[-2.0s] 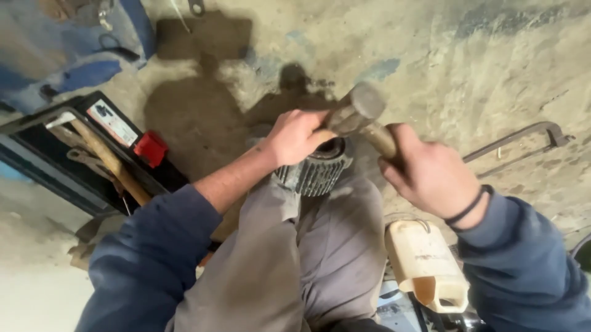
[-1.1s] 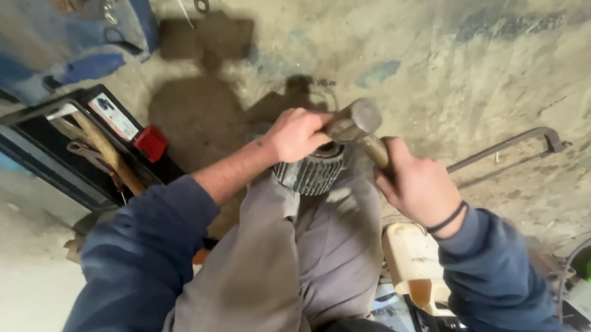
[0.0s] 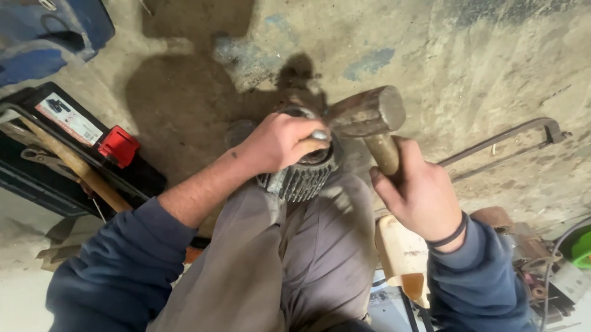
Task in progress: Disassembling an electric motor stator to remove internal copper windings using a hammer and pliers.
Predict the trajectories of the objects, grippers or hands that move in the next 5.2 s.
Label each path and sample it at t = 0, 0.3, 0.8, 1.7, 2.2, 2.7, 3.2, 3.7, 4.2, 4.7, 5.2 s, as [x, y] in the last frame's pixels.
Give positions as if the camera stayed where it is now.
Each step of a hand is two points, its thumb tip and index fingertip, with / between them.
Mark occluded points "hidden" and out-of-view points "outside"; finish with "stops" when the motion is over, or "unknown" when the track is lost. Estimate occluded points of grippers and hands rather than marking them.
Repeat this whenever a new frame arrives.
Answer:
wooden-handled club hammer: [376, 131] [363, 135] [359, 143] [397, 136] [392, 114] stops
finned grey motor stator: [301, 172] [301, 172] [301, 172] [301, 172] [295, 153] [299, 153] [294, 151] [294, 149] [290, 150] [291, 167] [290, 168]
dark steel chisel: [318, 136] [315, 135] [308, 128] [293, 114] [252, 129] [250, 155] [246, 179] [244, 171] [241, 164] [308, 116] [290, 119]
left hand: [323, 146]/[324, 136] [320, 142]/[323, 126] [315, 145]/[322, 133] [306, 123]/[308, 112] [265, 141]/[263, 125] [272, 175]/[255, 147] [269, 189]/[251, 154] [269, 182]/[251, 162] [264, 178]/[245, 153] [319, 128]/[321, 124] [295, 129]/[305, 113]
right hand: [374, 171]/[392, 139] [373, 172]/[387, 146] [369, 186]/[382, 155] [383, 171]/[398, 154] [384, 141]/[405, 116] [296, 191]/[339, 148] [291, 187]/[323, 145] [296, 182]/[326, 145] [291, 180]/[321, 147] [318, 183]/[329, 156] [412, 128]/[447, 112]

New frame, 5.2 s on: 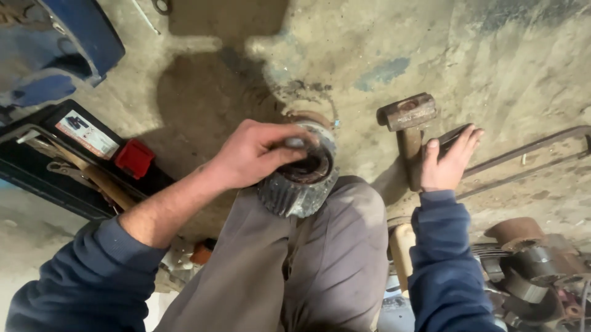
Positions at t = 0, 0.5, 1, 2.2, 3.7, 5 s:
wooden-handled club hammer: [410, 131] [410, 131] [406, 130] [346, 204] [383, 227] [414, 177]
dark steel chisel: [295, 144] [306, 163] [308, 171] [308, 168] [314, 168] [300, 172]
left hand: [301, 154]/[312, 138] [306, 172]/[315, 156] [310, 177]/[317, 164] [312, 181]/[320, 162] [325, 175]/[319, 157] [314, 176]/[315, 159]
right hand: [432, 142]/[473, 125] [424, 137]/[471, 126] [395, 155]/[420, 141] [355, 230]/[377, 207] [365, 253]/[370, 235] [407, 197]/[409, 190]

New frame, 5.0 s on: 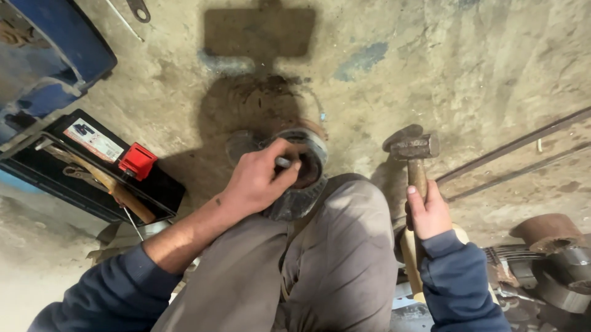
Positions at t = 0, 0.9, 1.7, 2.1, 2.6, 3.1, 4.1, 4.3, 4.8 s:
wooden-handled club hammer: [416, 166] [352, 181] [553, 194] [507, 140] outside [479, 182] [414, 141] stops
dark steel chisel: [284, 162] [299, 164] [316, 152] [322, 150] [327, 153] [330, 152] [250, 148] [253, 153] [257, 166]
left hand: [298, 166]/[299, 148] [308, 170]/[302, 159] [320, 166]/[313, 153] [323, 162]/[316, 150] [327, 166]/[323, 156] [329, 164]/[322, 155] [267, 155]/[267, 144] [272, 164]/[267, 141] [272, 184]/[269, 154]
right hand: [410, 188]/[413, 182] [355, 229]/[369, 194] [467, 278]/[477, 247] [459, 227]/[478, 209] [464, 238]/[475, 202] [409, 229]/[430, 202] [406, 170]/[410, 154] [403, 173]/[430, 151] [297, 215]/[332, 170]

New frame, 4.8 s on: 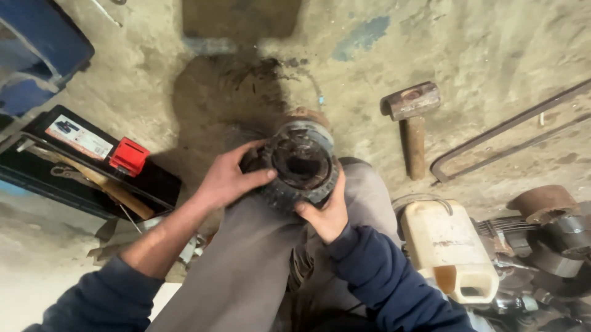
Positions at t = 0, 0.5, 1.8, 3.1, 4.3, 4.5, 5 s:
wooden-handled club hammer: [413, 122] [413, 122] [413, 122] [351, 183] outside [407, 196] [457, 203]
finned grey motor stator: [298, 169] [297, 170] [308, 187] stops
dark steel chisel: [253, 159] [247, 180] [307, 168] hidden [333, 165] stops
left hand: [270, 176]/[265, 145] [273, 195]/[255, 161] [309, 175]/[319, 158] [315, 177]/[312, 165] [326, 173]/[332, 161] [331, 180]/[331, 164] [330, 179]/[332, 163]
right hand: [298, 206]/[330, 157] [306, 207]/[327, 147] [350, 186]/[357, 159] [366, 220]/[377, 182] [426, 231]/[436, 206] [404, 225]/[415, 203] [440, 240]/[447, 217]

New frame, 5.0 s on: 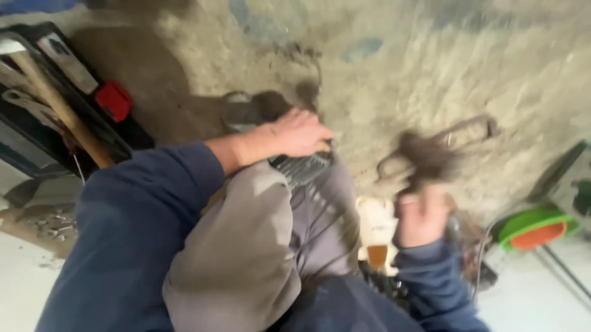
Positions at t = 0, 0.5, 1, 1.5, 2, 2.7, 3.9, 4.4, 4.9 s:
wooden-handled club hammer: [427, 166] [403, 137] [380, 119] stops
finned grey motor stator: [302, 164] [302, 164] [298, 153] [295, 155] [293, 151] [295, 159] [296, 157] [293, 155] [289, 157]
dark steel chisel: [330, 140] [291, 78] [271, 126] [271, 132] [263, 144] [322, 135] [326, 153] [342, 150] [317, 150]
left hand: [328, 150]/[329, 140] [304, 84]/[303, 90] [282, 143]/[279, 122] [285, 156]/[280, 121] [278, 165]/[270, 136] [323, 142]/[332, 128] [303, 160]/[316, 131] [298, 126]/[301, 116] [285, 127]/[288, 116]
right hand: [410, 195]/[411, 183] [389, 157]/[390, 155] [371, 143]/[388, 130] [305, 176]/[323, 153] [316, 167]/[330, 142] [307, 175]/[332, 141] [328, 164]/[334, 154] [346, 169]/[355, 162] [325, 169]/[328, 158]

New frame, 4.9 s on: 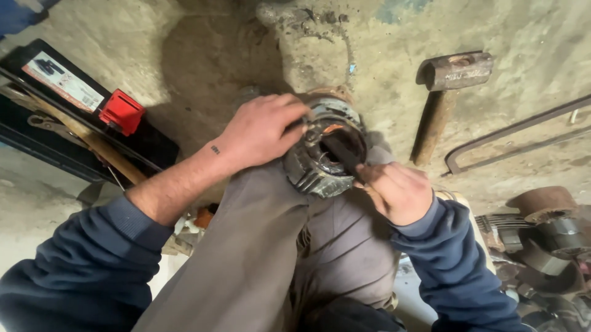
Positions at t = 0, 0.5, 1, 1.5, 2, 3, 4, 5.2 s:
wooden-handled club hammer: [445, 95] [445, 95] [445, 95] [445, 95] [445, 95] [445, 95] [488, 241] [406, 174]
dark steel chisel: [347, 159] [341, 157] [340, 158] [350, 175] [360, 176] [359, 166] [361, 157] [341, 152]
left hand: [302, 130]/[307, 114] [319, 148]/[327, 131] [310, 150]/[327, 135] [349, 193]/[365, 145] [349, 199]/[362, 154] [359, 174]/[364, 156] [356, 174]/[355, 159] [354, 162]/[361, 148]
right hand: [360, 183]/[362, 170] [350, 184]/[353, 170] [354, 184]/[350, 169] [359, 186]/[353, 167] [360, 200]/[379, 170] [426, 119]/[460, 113] [414, 232]/[432, 215] [386, 199]/[387, 196]

